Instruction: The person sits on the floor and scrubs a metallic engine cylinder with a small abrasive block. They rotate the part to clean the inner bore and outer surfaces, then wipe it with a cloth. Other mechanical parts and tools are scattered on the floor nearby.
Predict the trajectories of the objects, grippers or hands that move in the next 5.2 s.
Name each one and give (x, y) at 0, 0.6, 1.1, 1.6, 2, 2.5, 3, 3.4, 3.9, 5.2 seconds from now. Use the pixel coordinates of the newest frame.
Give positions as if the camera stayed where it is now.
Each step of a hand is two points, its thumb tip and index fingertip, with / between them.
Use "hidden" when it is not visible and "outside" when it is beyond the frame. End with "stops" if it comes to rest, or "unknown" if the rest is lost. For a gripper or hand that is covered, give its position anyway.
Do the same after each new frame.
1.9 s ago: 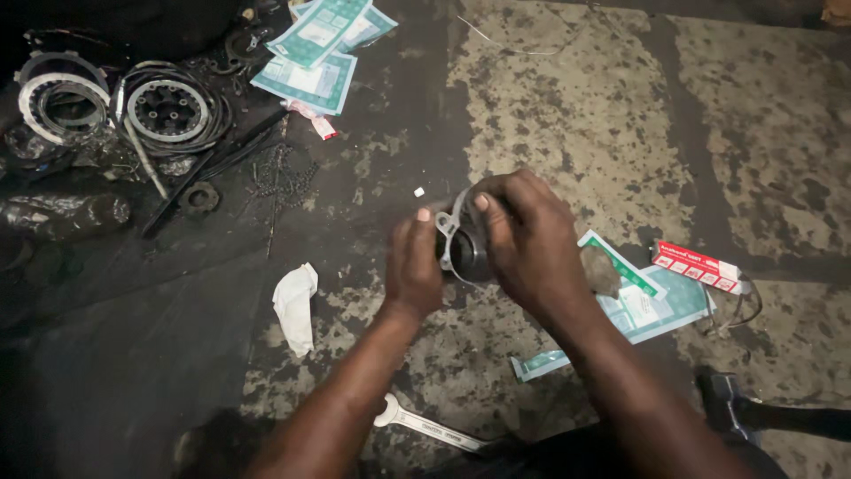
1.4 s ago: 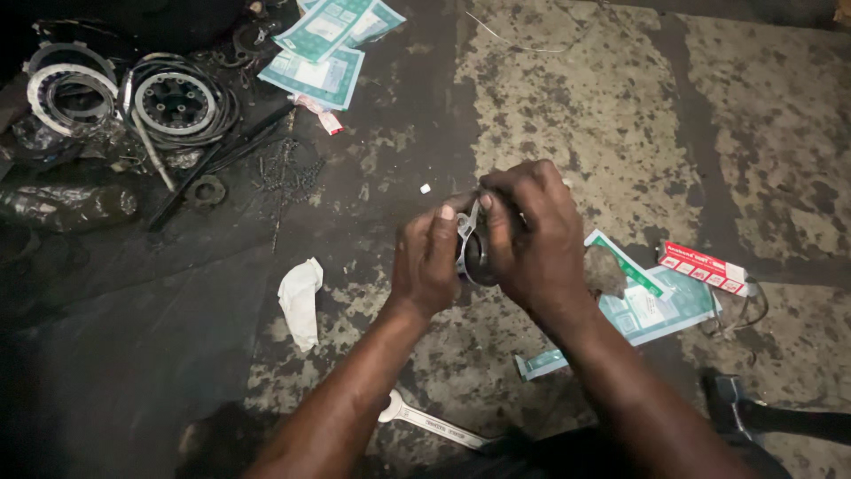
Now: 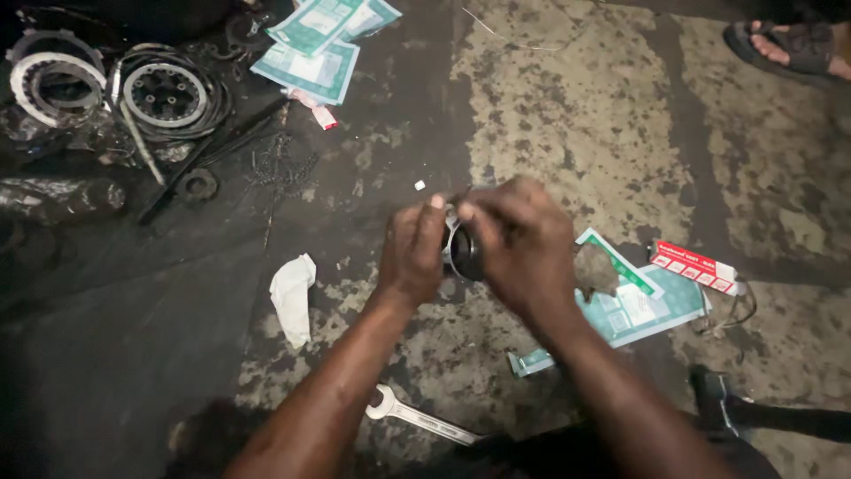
silver metal engine housing: (461, 246) (470, 236) (467, 240) (467, 233) (462, 223) (468, 228) (476, 208) (454, 237) (458, 204) (459, 233)
small dark abrasive block: hidden (497, 207) (478, 211) (494, 214) (502, 219) (511, 225) hidden hidden hidden (440, 255)
left hand: (437, 197)/(456, 217) (433, 202)/(463, 197) (432, 201)/(463, 198) (427, 194)/(461, 188) (430, 193)/(457, 198) (424, 193)/(463, 192) (433, 191)/(465, 192) (429, 203)/(457, 206) (415, 186)/(455, 196) (412, 172)/(450, 187)
right hand: (467, 213)/(468, 202) (498, 175)/(498, 167) (482, 180)/(479, 173) (499, 177)/(499, 162) (458, 222)/(453, 202) (509, 181)/(512, 154) (458, 228)/(454, 206) (470, 186)/(473, 169) (442, 229)/(432, 210) (429, 244)/(436, 216)

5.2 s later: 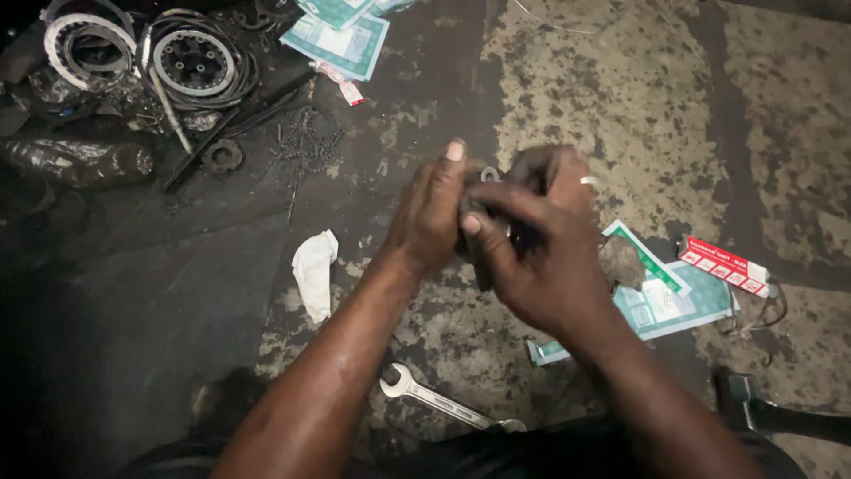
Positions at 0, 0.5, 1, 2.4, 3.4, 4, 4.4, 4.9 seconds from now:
silver metal engine housing: (489, 213) (510, 263) (495, 246) (488, 239) (493, 245) (497, 250) (507, 249) (437, 172)
small dark abrasive block: (473, 233) hidden hidden (512, 191) (511, 178) (501, 177) (509, 166) (521, 167)
left hand: (447, 147)/(480, 166) (486, 182)/(532, 190) (436, 145)/(504, 208) (474, 177)/(496, 193) (484, 180)/(499, 193) (485, 185)/(508, 190) (490, 185)/(509, 203) (395, 113)/(419, 118)
right hand: (463, 221)/(471, 192) (521, 163)/(518, 174) (511, 179)/(515, 175) (518, 197)/(500, 187) (515, 184)/(517, 190) (518, 196)/(508, 190) (521, 161)/(524, 183) outside/(357, 453)

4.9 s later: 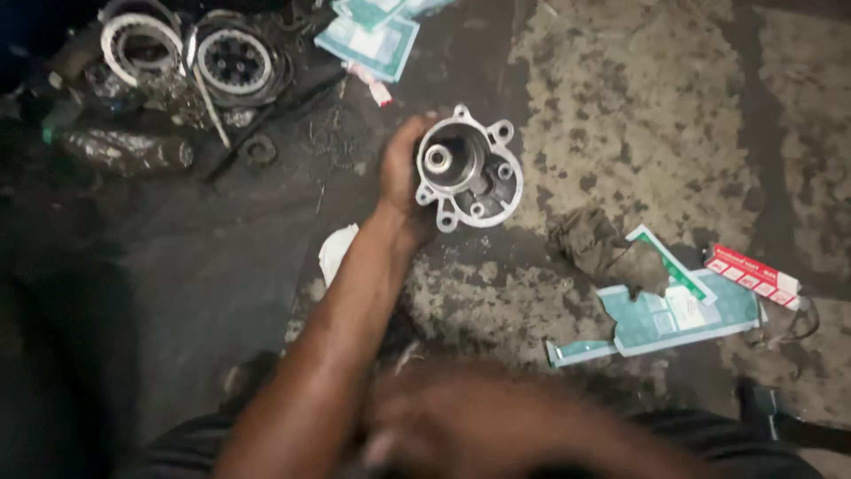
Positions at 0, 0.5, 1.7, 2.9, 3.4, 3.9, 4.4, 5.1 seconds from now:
silver metal engine housing: (467, 170) (511, 217) (524, 200) (524, 207) (524, 203) (535, 215) (530, 202) (521, 197)
small dark abrasive block: (551, 167) (564, 168) (573, 145) (571, 148) (599, 142) (569, 135) (576, 138) (567, 153)
left hand: (429, 112)/(451, 118) (481, 134)/(529, 177) (488, 134)/(534, 153) (490, 146)/(526, 157) (489, 143)/(543, 165) (504, 154)/(548, 172) (494, 137)/(536, 153) (486, 137)/(534, 157)
right hand: (394, 463)/(381, 436) (588, 163)/(579, 133) (576, 160)/(570, 137) (568, 159)/(565, 173) (605, 136)/(583, 160) (576, 147)/(581, 182) (586, 158)/(577, 158) (569, 170)/(558, 158)

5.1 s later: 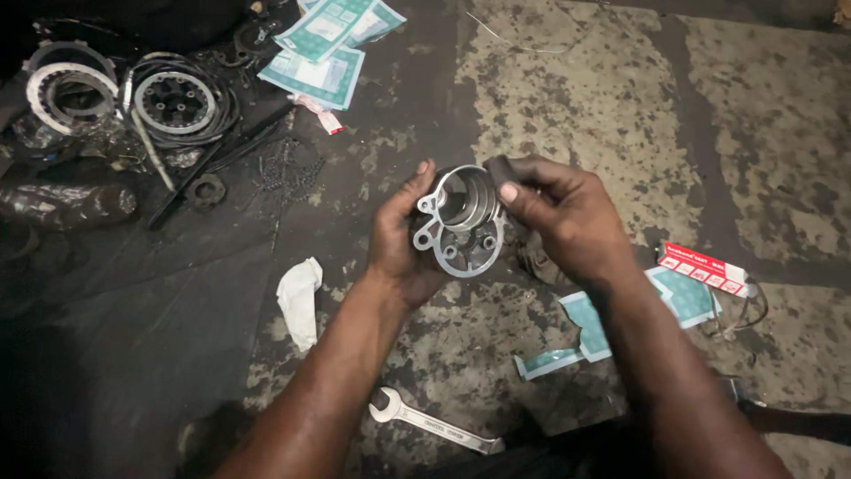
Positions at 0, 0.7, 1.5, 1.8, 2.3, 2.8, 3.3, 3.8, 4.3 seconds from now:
silver metal engine housing: (463, 221) (464, 228) (467, 226) (483, 236) (451, 206) (432, 195) (394, 178) (396, 189) (411, 194)
small dark abrasive block: (501, 174) (499, 178) (534, 162) (502, 152) (534, 159) (482, 191) (483, 208) (442, 222) (453, 215)
left hand: (421, 165)/(470, 181) (424, 172)/(464, 184) (422, 170)/(481, 184) (449, 176)/(489, 194) (399, 152)/(451, 160) (351, 145)/(433, 148) (332, 159)/(384, 134) (336, 161)/(395, 140) (355, 155)/(417, 147)
right hand: (504, 191)/(494, 179) (505, 191)/(494, 184) (538, 159)/(520, 185) (510, 172)/(516, 195) (538, 168)/(528, 151) (479, 210)/(489, 152) (495, 212)/(477, 196) (433, 237)/(428, 221) (446, 229)/(443, 216)

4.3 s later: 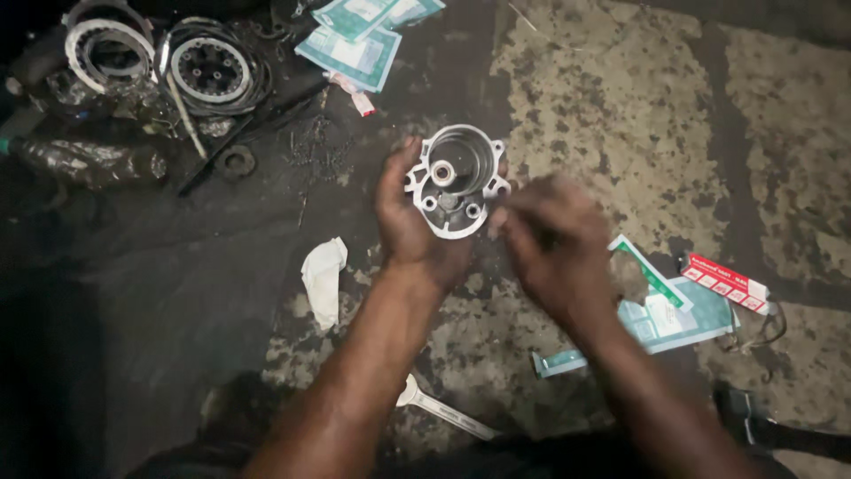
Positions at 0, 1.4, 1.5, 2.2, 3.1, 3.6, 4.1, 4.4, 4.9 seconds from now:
silver metal engine housing: (456, 181) (457, 180) (450, 177) (449, 181) (440, 178) (445, 177) (442, 174) (437, 174) (435, 171)
small dark abrasive block: (497, 205) (500, 186) (478, 222) (469, 232) (483, 214) (460, 230) (457, 231) (484, 204) (478, 204)
left hand: (404, 137)/(468, 134) (406, 139)/(452, 135) (401, 143)/(447, 135) (397, 144)/(450, 135) (379, 149)/(438, 133) (387, 147)/(435, 129) (382, 148)/(443, 131) (375, 147)/(443, 132) (373, 149)/(426, 130)
right hand: (488, 219)/(487, 205) (495, 208)/(498, 203) (486, 216)/(488, 206) (478, 225)/(477, 210) (475, 228)/(471, 214) (470, 226)/(466, 214) (476, 222)/(482, 217) (480, 218)/(478, 204) (475, 222)/(476, 210)

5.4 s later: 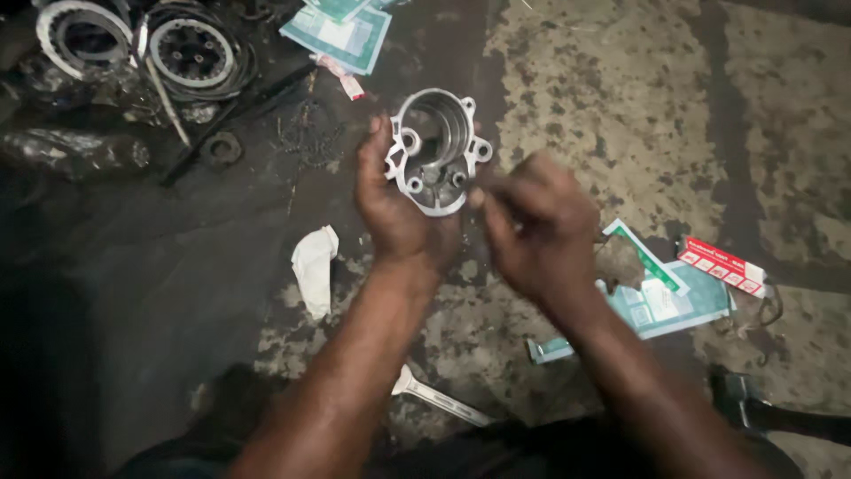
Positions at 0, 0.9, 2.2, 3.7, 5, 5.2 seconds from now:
silver metal engine housing: (433, 152) (431, 149) (454, 166) stops
small dark abrasive block: (476, 185) (464, 189) (498, 157) (488, 165) (488, 195) (496, 161)
left hand: (369, 117)/(426, 106) (366, 122)/(429, 106) (393, 135)/(444, 121) (393, 124)/(444, 113) (395, 124)/(425, 118) (397, 122)/(434, 115)
right hand: (463, 213)/(470, 196) (460, 211)/(456, 197) (492, 179)/(498, 172) (481, 183)/(492, 178) (474, 204)/(476, 201) (490, 184)/(493, 176)

